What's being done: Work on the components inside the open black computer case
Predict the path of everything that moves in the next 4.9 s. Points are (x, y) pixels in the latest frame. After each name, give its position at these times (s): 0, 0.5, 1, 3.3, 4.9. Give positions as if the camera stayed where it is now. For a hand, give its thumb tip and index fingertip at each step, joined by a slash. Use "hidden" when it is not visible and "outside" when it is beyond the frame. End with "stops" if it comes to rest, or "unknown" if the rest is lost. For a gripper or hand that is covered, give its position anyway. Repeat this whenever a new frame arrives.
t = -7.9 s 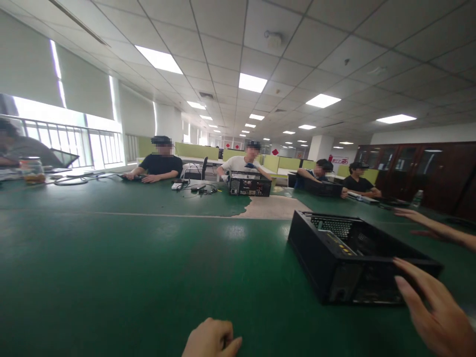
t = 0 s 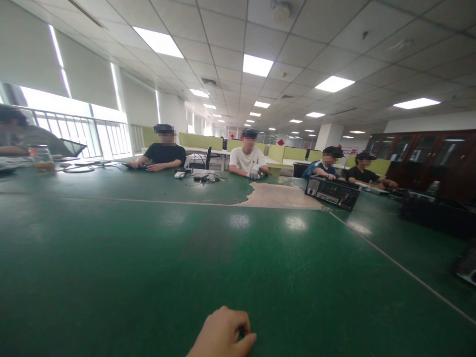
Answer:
black computer case with teal fan: (467, 266) (467, 266) (467, 266) (301, 317) (307, 298)
left hand: (253, 339)/(248, 345) (253, 338)/(248, 346) (253, 339)/(248, 344) (275, 290)/(272, 284) (272, 260)/(270, 264)

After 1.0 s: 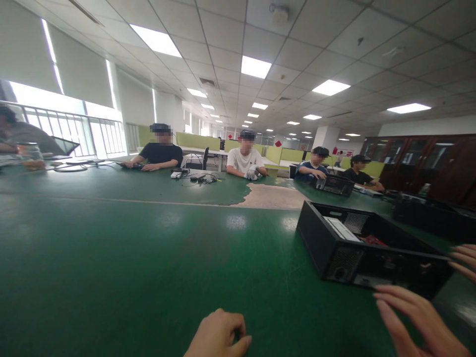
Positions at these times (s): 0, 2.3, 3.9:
black computer case with teal fan: (370, 250) (295, 319) (301, 303)
left hand: (248, 341)/(243, 347) (271, 292)/(268, 285) (268, 261)/(266, 265)
right hand: (391, 300)/(379, 289) (310, 286)/(303, 279) (324, 242)/(329, 245)

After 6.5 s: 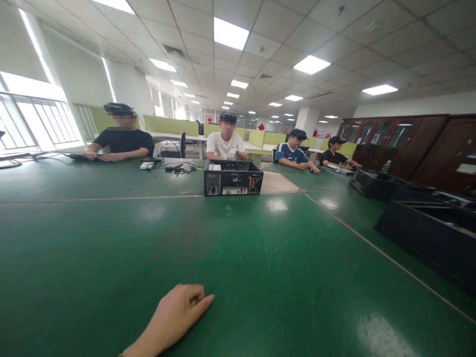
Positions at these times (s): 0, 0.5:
left hand: (213, 295)/(195, 312) (210, 286)/(190, 305)

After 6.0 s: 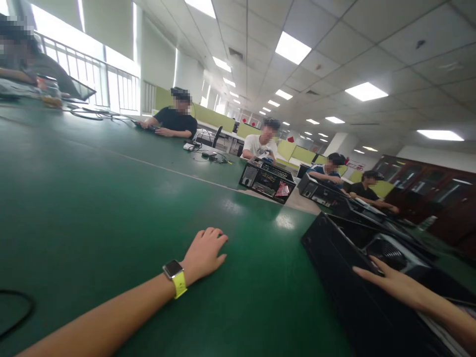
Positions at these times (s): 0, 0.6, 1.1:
black computer case with metal drive bays: (387, 288) (401, 303) (313, 301)
left hand: (225, 254)/(228, 241) (279, 220)/(278, 213) (307, 244)/(300, 241)
right hand: (353, 266)/(362, 254) (317, 272)/(312, 260) (302, 273)/(302, 271)

